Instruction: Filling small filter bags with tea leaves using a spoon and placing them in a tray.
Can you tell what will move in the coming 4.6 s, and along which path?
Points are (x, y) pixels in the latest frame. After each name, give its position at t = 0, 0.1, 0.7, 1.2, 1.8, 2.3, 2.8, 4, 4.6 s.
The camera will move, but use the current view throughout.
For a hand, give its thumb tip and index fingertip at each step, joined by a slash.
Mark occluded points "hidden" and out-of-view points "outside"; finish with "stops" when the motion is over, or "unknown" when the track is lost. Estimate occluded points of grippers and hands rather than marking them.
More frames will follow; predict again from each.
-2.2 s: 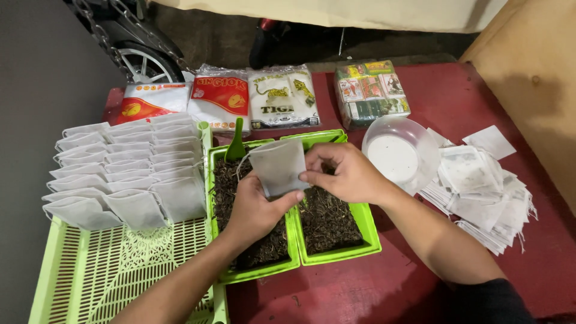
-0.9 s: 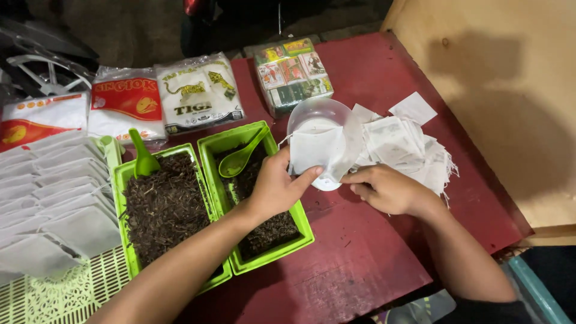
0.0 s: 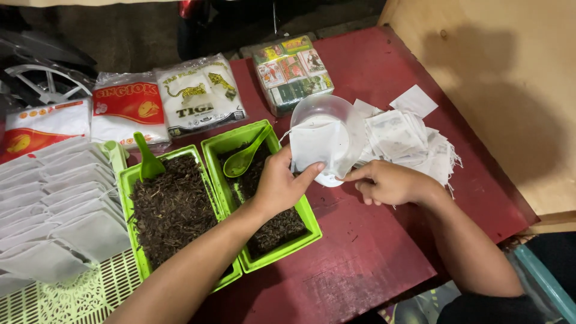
white filter bag filled with tea: (314, 148) (314, 147) (318, 147) (330, 123) (331, 116) (324, 115) (320, 107) stops
left hand: (326, 161)/(314, 154) (325, 161)/(313, 155) (328, 162)/(316, 152) (335, 142)/(325, 135) (338, 137)/(324, 126) (320, 130)/(305, 123) (309, 135)/(284, 88) (306, 128)/(306, 109) (306, 121)/(313, 100)
right hand: (360, 187)/(342, 181) (360, 186)/(343, 181) (372, 176)/(360, 172) (336, 124)/(345, 125) (342, 116)/(343, 114) (334, 112)/(333, 108) (345, 110)/(338, 79) (333, 115)/(331, 111) (335, 105)/(336, 102)

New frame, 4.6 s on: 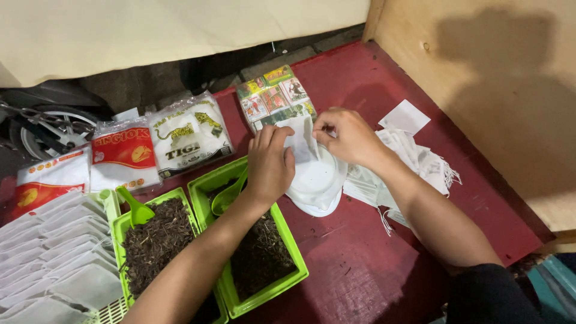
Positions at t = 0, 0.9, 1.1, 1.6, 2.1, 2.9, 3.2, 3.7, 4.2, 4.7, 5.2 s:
white filter bag filled with tea: (300, 139) (298, 138) (297, 138) (290, 132) (240, 181) (188, 229) (192, 234) (193, 222) (184, 250) (187, 243) (184, 236)
left hand: (288, 154)/(292, 134) (295, 151)/(286, 128) (294, 151)/(286, 129) (287, 152)/(274, 121) (256, 209)/(214, 160) (189, 256)/(181, 243) (197, 260)/(192, 242) (180, 251)/(170, 245) (193, 261)/(180, 243) (209, 262)/(199, 228) (201, 259)/(197, 239)
right hand: (315, 136)/(316, 133) (315, 141)/(313, 128) (315, 142)/(314, 133) (308, 136)/(307, 134) (258, 185)/(262, 186) (205, 244)/(198, 226) (200, 248)/(203, 255) (205, 247)/(206, 237) (188, 278)/(175, 260) (200, 251)/(211, 249) (206, 245)/(209, 244)

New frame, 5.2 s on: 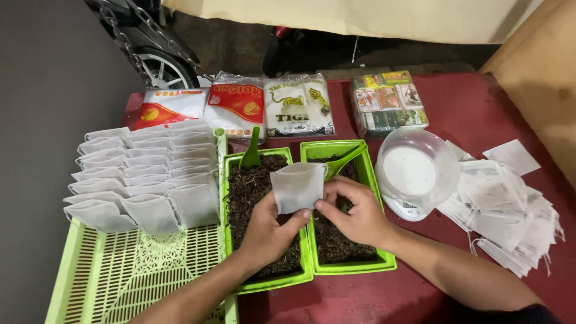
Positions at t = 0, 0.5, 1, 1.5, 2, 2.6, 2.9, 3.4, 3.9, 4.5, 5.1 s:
white filter bag filled with tea: (298, 187) (296, 191) (299, 191) (300, 191) (306, 188) (306, 191) (304, 194) (175, 235) (97, 243) (85, 239) (89, 234)
left hand: (309, 212)/(305, 194) (307, 212)/(309, 195) (316, 225)/(317, 201) (311, 211)/(312, 202) (314, 214)/(313, 201) (310, 205)/(312, 193) (297, 211)/(299, 198) (175, 244)/(179, 227) (105, 256)/(78, 234) (103, 256)/(49, 228) (120, 242)/(48, 215)
right hand: (318, 202)/(320, 201) (323, 197)/(326, 199) (330, 191)/(330, 191) (315, 204)/(321, 205) (310, 205)/(312, 195) (310, 204)/(311, 193) (310, 199)/(311, 186) (177, 225)/(170, 215) (88, 244)/(83, 233) (96, 251)/(72, 230) (101, 223)/(97, 220)

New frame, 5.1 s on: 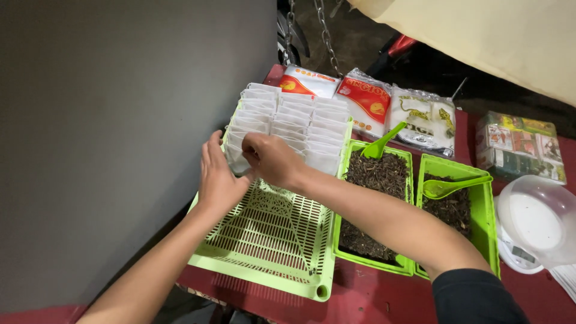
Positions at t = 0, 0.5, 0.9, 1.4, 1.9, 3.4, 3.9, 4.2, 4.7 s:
left hand: (253, 175)/(219, 133) (254, 173)/(222, 129) (251, 171)/(224, 137) (251, 188)/(251, 189) (240, 189)/(243, 183) (424, 199)/(429, 193) (524, 233)/(538, 217) outside outside
right hand: (248, 155)/(246, 151) (247, 152)/(247, 148) (251, 152)/(250, 147) (253, 151)/(254, 149) (257, 197)/(257, 191) (446, 201)/(436, 200) (572, 225)/(562, 218) outside outside

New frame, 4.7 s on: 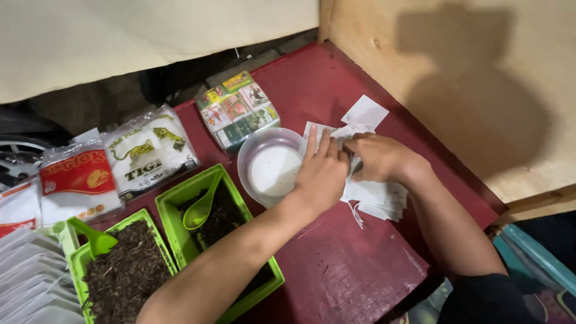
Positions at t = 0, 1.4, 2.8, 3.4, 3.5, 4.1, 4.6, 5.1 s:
empty white drawstring filter bag: hidden (356, 136) (197, 221) (193, 215) (198, 208) (270, 171) (275, 172) (285, 171)
empty white drawstring filter bag: hidden hidden (242, 245) (239, 245) (243, 232) (323, 186) (328, 179) (365, 157)
left hand: (341, 168)/(341, 152) (344, 139)/(350, 133) (189, 233)/(187, 224) (190, 228)/(191, 224) (195, 221)/(195, 218) (268, 189)/(266, 177) (272, 184)/(272, 176) (282, 183)/(279, 176)
right hand: (352, 180)/(349, 161) (356, 142)/(355, 124) (242, 239)/(240, 208) (238, 231)/(227, 213) (237, 221)/(228, 198) (323, 171)/(327, 170) (331, 172)/(330, 164) (364, 146)/(361, 134)

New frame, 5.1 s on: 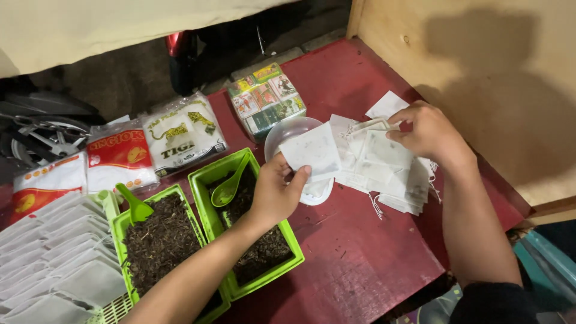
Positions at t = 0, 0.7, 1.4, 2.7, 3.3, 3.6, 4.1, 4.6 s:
empty white drawstring filter bag: (311, 153) (206, 202) (191, 195) (230, 230) (232, 234) (230, 238) stops
left hand: (308, 164)/(306, 158) (212, 223)/(204, 205) (198, 219)/(203, 226) (210, 223)/(221, 221) (209, 224)/(224, 225) stops
right hand: (388, 137)/(386, 125) (222, 195)/(225, 195) (230, 210)/(237, 197) (221, 216)/(233, 225) (231, 224)/(231, 232) (228, 230)/(227, 235) stops

